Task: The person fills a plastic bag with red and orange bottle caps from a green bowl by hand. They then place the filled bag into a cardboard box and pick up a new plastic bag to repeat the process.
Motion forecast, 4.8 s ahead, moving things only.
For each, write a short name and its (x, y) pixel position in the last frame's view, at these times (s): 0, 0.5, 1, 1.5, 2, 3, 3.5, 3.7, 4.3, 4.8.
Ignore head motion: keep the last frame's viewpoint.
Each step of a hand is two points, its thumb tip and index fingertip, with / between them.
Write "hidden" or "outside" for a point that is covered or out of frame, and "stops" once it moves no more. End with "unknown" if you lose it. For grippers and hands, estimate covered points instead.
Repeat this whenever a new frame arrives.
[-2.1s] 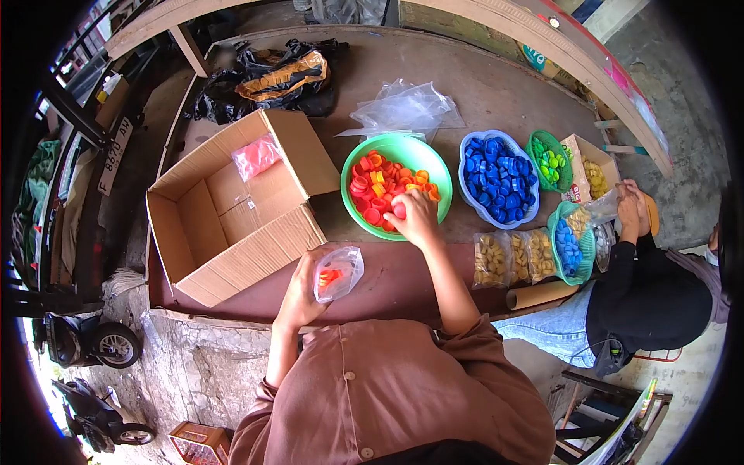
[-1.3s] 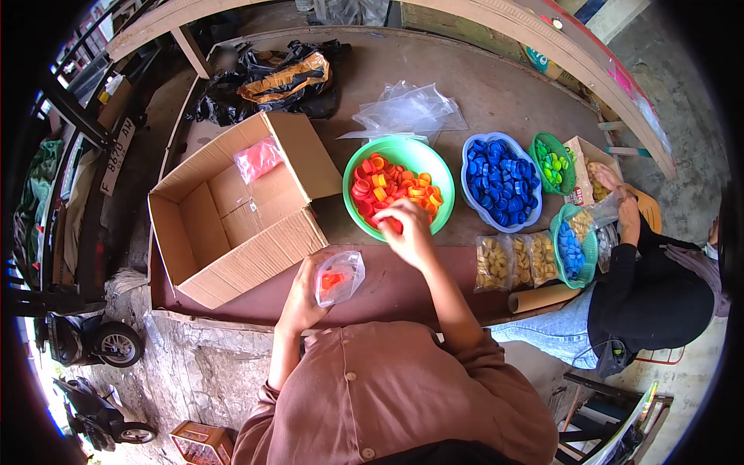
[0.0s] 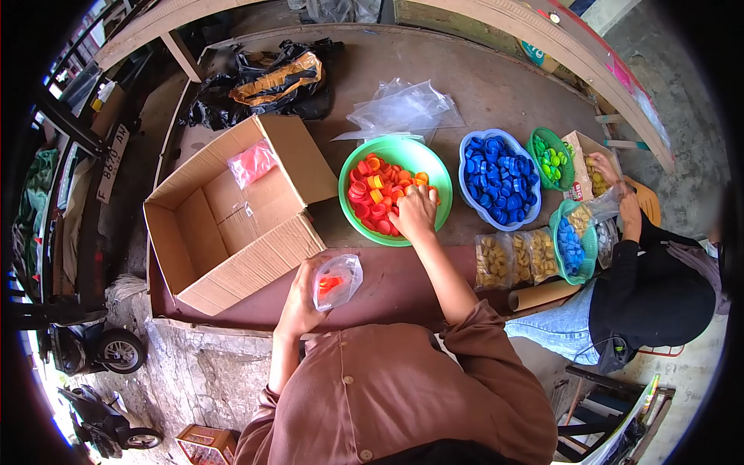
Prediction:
right hand: (396, 212)/(400, 208) (361, 262)/(362, 257) (390, 206)/(388, 199) (353, 269)/(351, 257) (384, 197)/(387, 196) (364, 180)/(363, 175) (349, 248)/(343, 243) (352, 241)/(347, 235) (387, 195)/(388, 182) (387, 209)/(386, 196)

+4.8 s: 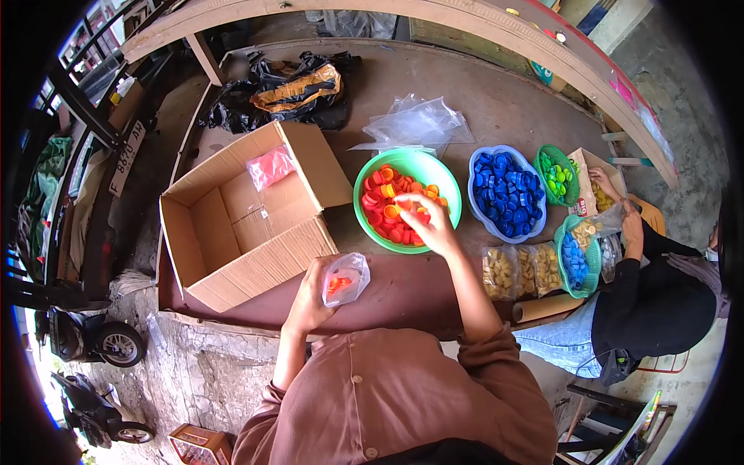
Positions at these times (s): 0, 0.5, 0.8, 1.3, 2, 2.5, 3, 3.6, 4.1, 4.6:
orange bottle cap: hidden (345, 273) (344, 272) (361, 269) hidden hidden hidden hidden hidden hidden
orange bottle cap: hidden hidden hidden hidden hidden (410, 201) (355, 269) hidden hidden hidden
right hand: (400, 215)/(400, 203) (349, 285)/(353, 278) (348, 284)/(354, 276) (362, 280)/(364, 276) (392, 198)/(399, 186) (405, 203)/(411, 194) (357, 278)/(348, 247) (356, 273)/(360, 268) (413, 218)/(412, 215) (411, 214)/(413, 213)

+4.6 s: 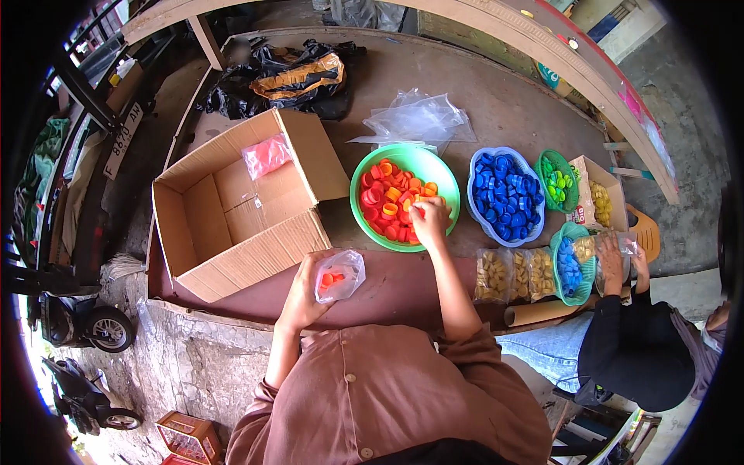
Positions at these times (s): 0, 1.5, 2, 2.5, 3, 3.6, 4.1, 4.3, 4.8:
red-orange bottle cap: (410, 206) (346, 277) hidden hidden hidden hidden hidden hidden hidden
yellow-orange bottle cap: hidden hidden hidden (412, 181) (363, 251) hidden hidden hidden hidden
right hand: (408, 211)/(410, 210) (354, 269)/(355, 263) (432, 194)/(429, 192) (414, 177)/(415, 173) (363, 253)/(372, 243) (400, 211)/(413, 208) (381, 177)/(374, 169) (388, 183)/(388, 173) (374, 248)/(377, 235)

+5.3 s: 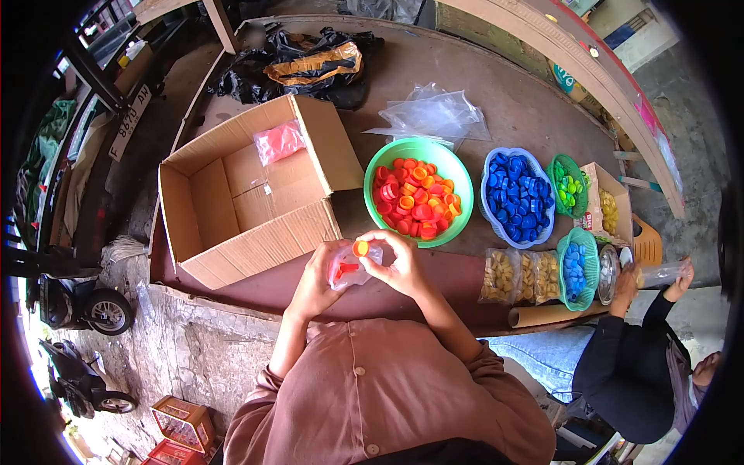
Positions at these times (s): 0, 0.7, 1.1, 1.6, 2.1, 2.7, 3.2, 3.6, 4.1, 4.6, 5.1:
clear plastic bag of red and orange caps: (350, 267) (342, 267) (346, 261) (352, 270) (348, 265) (340, 257) (348, 255) (360, 256) stops
yellow-orange bottle cap: hidden hidden hidden hidden hidden hidden hidden hidden hidden (408, 178) (371, 252)
left hand: (351, 280)/(345, 244) (349, 284)/(338, 242) (347, 289)/(328, 245) (350, 285)/(348, 262) (344, 274)/(340, 258) (344, 274)/(339, 259) (343, 271)/(335, 241) (364, 273)/(348, 247) (366, 275)/(352, 247) (361, 268)/(348, 241) (366, 271)/(355, 244)
right hand: (363, 259)/(365, 240) (354, 250)/(360, 247) (362, 256)/(351, 238) (381, 256)/(371, 253) (360, 264)/(354, 252) (439, 189)/(440, 184) (418, 207)/(414, 203) (417, 175)/(414, 171) (396, 168)/(406, 167) (410, 181)/(410, 173) (374, 268)/(375, 240)

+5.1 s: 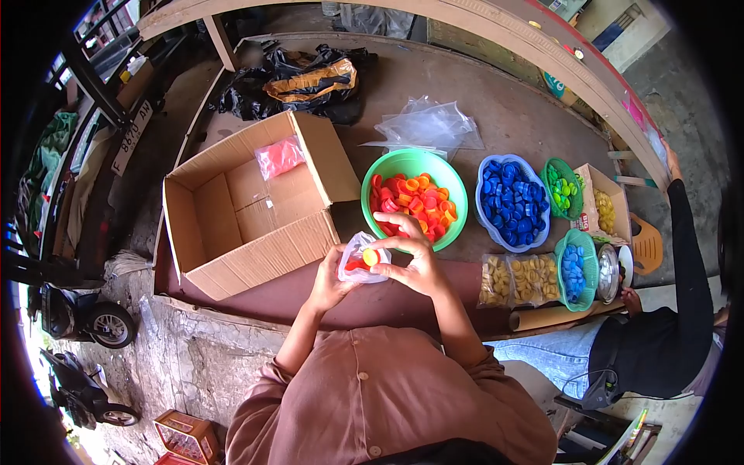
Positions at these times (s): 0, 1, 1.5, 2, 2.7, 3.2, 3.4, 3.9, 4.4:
orange bottle cap: hidden hidden hidden hidden hidden (408, 212) (409, 211) (393, 242) hidden
right hand: (373, 273)/(373, 246) (422, 191)/(433, 187) (391, 251)/(390, 240) (413, 176)/(410, 172) (388, 190)/(393, 177) (406, 224)/(407, 200) (407, 223)/(413, 201) (385, 258)/(388, 240) (382, 190)/(394, 185)

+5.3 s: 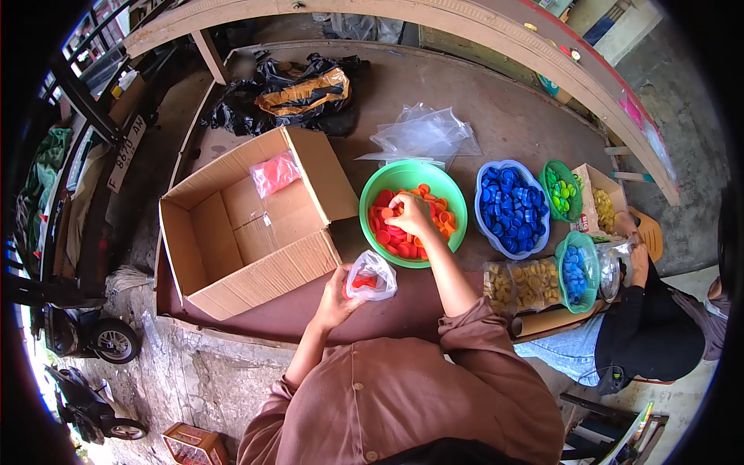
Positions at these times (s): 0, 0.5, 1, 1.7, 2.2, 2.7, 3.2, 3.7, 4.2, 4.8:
right hand: (389, 218)/(393, 207) (387, 218)/(382, 204) (395, 213)/(397, 205) (414, 219)/(414, 210) (396, 206)/(398, 204) (393, 217)/(389, 208) (387, 204)/(390, 202) (379, 206)/(383, 203) (392, 225)/(388, 228) (373, 272)/(371, 258)

